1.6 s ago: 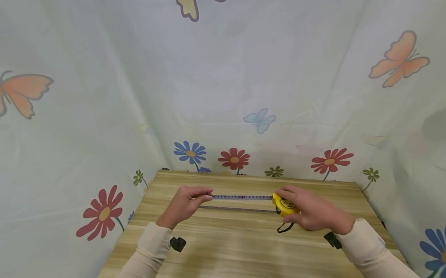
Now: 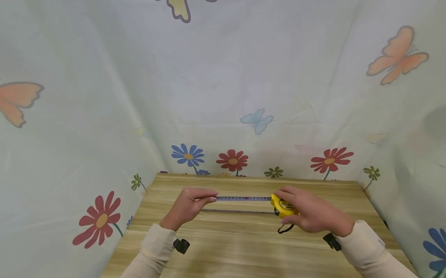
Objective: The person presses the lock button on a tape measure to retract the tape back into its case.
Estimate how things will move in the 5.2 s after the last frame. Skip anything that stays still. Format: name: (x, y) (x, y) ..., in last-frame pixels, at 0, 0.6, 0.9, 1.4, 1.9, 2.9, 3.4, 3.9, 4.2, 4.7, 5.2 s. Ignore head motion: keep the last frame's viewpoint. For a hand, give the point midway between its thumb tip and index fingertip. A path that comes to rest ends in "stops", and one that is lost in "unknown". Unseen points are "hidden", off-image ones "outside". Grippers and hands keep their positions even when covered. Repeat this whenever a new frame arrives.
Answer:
yellow tape measure with black strap: (283, 205) (282, 205) (281, 205) (279, 206) (278, 207) (275, 207) (275, 207) (274, 207) (273, 207) stops
right hand: (270, 206) (269, 206) (268, 205) (266, 205) (265, 207) (262, 208) (262, 208) (261, 208) (259, 208) stops

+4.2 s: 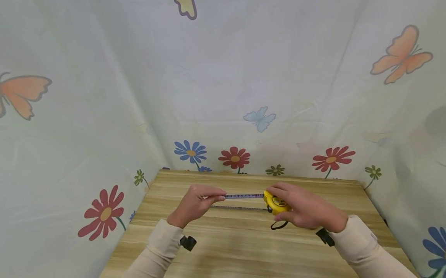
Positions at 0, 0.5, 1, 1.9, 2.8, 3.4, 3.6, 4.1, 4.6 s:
yellow tape measure with black strap: (276, 202) (275, 203) (273, 203) (272, 203) (271, 202) (270, 202) (269, 203) (267, 203) (264, 203)
left hand: (222, 195) (222, 195) (223, 195) (226, 196) (229, 195) stops
right hand: (263, 204) (262, 204) (260, 204) (258, 204) (257, 203) (257, 204) (255, 204) stops

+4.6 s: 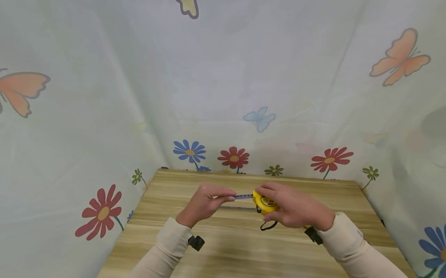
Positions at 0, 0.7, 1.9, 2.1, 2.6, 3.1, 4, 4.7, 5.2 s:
yellow tape measure with black strap: (265, 202) (264, 202) (260, 204) (259, 203) (257, 204) (255, 205) (252, 206) (234, 220) (223, 247)
left hand: (231, 196) (232, 196) (233, 196) (233, 196) (233, 197) (234, 198) (245, 202) (228, 215) (217, 241)
right hand: (252, 204) (252, 204) (247, 206) (246, 206) (244, 207) (241, 209) (237, 207) (233, 217) (223, 246)

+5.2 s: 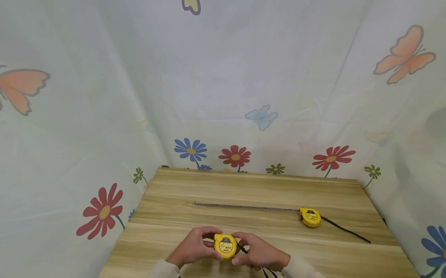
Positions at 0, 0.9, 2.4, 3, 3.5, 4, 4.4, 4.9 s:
yellow tape measure with black strap: (225, 246) (214, 255) stops
yellow tape measure with black strap: (311, 217) (311, 217) (306, 215) (310, 211) (318, 206) (325, 199) (331, 193) (334, 191)
left hand: (219, 240) (209, 252) (194, 201) (194, 197) (193, 191) (188, 183) (184, 177) (180, 173)
right hand: (225, 245) (222, 252) (297, 215) (299, 212) (304, 207) (308, 199) (312, 196) (315, 199)

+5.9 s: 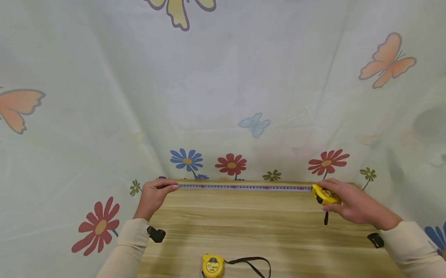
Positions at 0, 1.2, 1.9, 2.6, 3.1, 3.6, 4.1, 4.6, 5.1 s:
yellow tape measure with black strap: (325, 195) (323, 192) (322, 191) (320, 190) (318, 189) (317, 187) (316, 185) stops
left hand: (176, 183) (178, 182) (180, 182) (181, 182) (183, 181) (184, 180) (186, 178) (188, 178) (190, 178)
right hand: (311, 195) (308, 192) (308, 191) (305, 190) (304, 189) (302, 188) stops

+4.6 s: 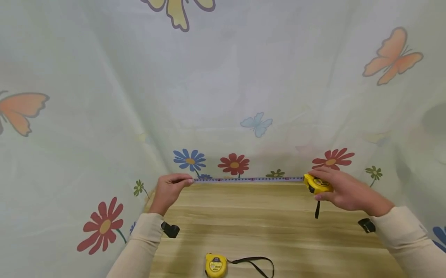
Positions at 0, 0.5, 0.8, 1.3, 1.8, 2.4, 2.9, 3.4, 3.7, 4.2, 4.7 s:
yellow tape measure with black strap: (317, 184) (316, 185) (316, 185) (313, 185) (311, 186) (310, 185) stops
left hand: (190, 178) (192, 178) (193, 179) (195, 179) (196, 179) (198, 179) (199, 180) stops
right hand: (304, 184) (302, 186) (301, 187) (298, 187) (297, 187) (296, 187) stops

